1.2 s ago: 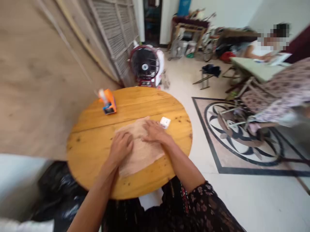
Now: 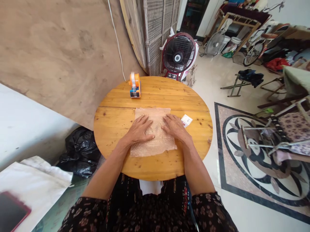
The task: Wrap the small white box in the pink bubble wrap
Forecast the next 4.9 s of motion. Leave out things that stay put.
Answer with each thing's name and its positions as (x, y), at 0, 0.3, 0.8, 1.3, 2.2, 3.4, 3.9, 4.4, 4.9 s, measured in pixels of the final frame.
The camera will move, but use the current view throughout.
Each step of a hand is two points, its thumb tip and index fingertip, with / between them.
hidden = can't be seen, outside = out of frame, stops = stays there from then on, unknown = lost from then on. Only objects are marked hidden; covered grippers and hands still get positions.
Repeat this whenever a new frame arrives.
small white box: (186, 121) (186, 121) (186, 121) (186, 121) (186, 121) (145, 149) (157, 152) (158, 141) (157, 126)
right hand: (164, 127)/(164, 118) (164, 127)/(161, 118) (164, 128)/(162, 120) (163, 129)/(161, 120) (169, 128)/(165, 119) (146, 156)/(137, 141) (158, 157)/(150, 144) (156, 146)/(151, 135) (154, 131)/(153, 117)

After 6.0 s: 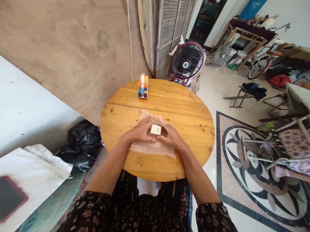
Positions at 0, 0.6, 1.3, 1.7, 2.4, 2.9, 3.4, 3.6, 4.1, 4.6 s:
pink bubble wrap sheet: (154, 135) (155, 133) (155, 135) (159, 134) (160, 135) (161, 132) (159, 130) stops
left hand: (155, 142)/(158, 118) (149, 136)/(156, 119) (149, 134)/(156, 119) (157, 142)/(161, 127) (156, 148)/(158, 142) (159, 135)/(159, 132) (157, 132)/(156, 132) (157, 131)/(155, 132) (155, 130)/(152, 131) (155, 129)/(150, 130)
right hand: (158, 137)/(157, 123) (159, 137)/(157, 126) (160, 138)/(157, 124) (165, 129)/(163, 118) (165, 129)/(162, 120) (170, 127)/(162, 122) (166, 129)/(162, 128) (166, 128)/(164, 130) (165, 129)/(165, 131) (165, 131)/(162, 130)

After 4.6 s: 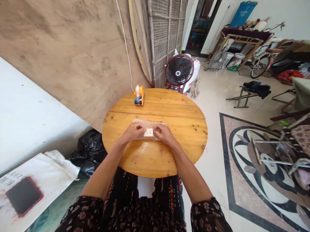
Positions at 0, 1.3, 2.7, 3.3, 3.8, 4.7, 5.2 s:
left hand: (146, 130)/(143, 131) (140, 132)/(135, 135) (146, 130)/(143, 131) (147, 129)/(144, 130) (148, 130)/(145, 131) (147, 131)/(148, 130) (148, 131)/(147, 130)
right hand: (156, 132)/(154, 130) (149, 137)/(146, 132) (150, 137)/(145, 128) (150, 137)/(148, 122) stops

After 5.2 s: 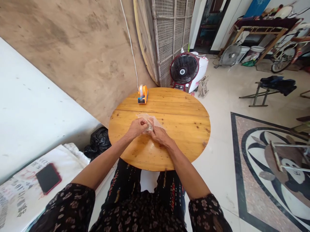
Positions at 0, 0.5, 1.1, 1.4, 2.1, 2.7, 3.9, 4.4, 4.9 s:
left hand: (148, 127)/(147, 126) (144, 130)/(148, 130) (145, 130)/(150, 129) (145, 131)/(150, 130) (145, 131)/(152, 131) (147, 132)/(153, 132) (147, 132)/(152, 131) (143, 132)/(148, 125) (149, 130)/(147, 121)
right hand: (150, 132)/(148, 119) (150, 132)/(148, 118) (154, 125)/(152, 115) (158, 122)/(156, 118) (156, 130)/(155, 127) (160, 133)/(167, 130) (153, 126)/(163, 118) (150, 125)/(158, 116) (152, 127)/(155, 117)

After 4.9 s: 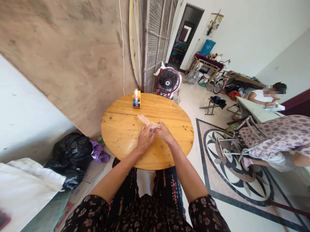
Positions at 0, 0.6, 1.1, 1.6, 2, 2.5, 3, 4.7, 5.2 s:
pink bubble wrap sheet: (151, 126) (152, 126) (153, 123) (154, 124) (155, 124) (157, 124) (159, 126) stops
left hand: (154, 133)/(153, 125) (151, 132)/(153, 126) (151, 133)/(154, 130) (152, 132)/(155, 130) (152, 132)/(155, 129) (151, 132)/(154, 132) (154, 130)/(156, 132) (156, 129)/(157, 128) (156, 129)/(156, 127)
right hand: (157, 130)/(157, 121) (159, 129)/(161, 120) (160, 119)/(159, 119) (158, 122)/(156, 119) (159, 117)/(159, 119) (161, 120)/(162, 121) (161, 118)/(162, 120) (166, 121)/(165, 117) (165, 119)/(165, 123)

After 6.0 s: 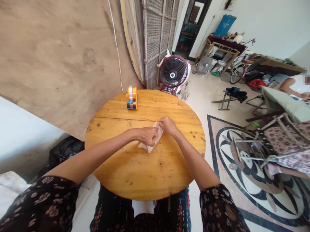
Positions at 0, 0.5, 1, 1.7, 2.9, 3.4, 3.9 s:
left hand: (150, 143)/(150, 141) (151, 144)/(150, 144) (150, 145)/(150, 145) (148, 145)/(153, 140) (149, 151)/(151, 152) (149, 150)/(156, 148) (149, 151)/(153, 151)
right hand: (161, 123)/(160, 127) (158, 121)/(156, 124) (158, 130)/(156, 129) (152, 134)/(154, 134) (150, 139)/(153, 137) stops

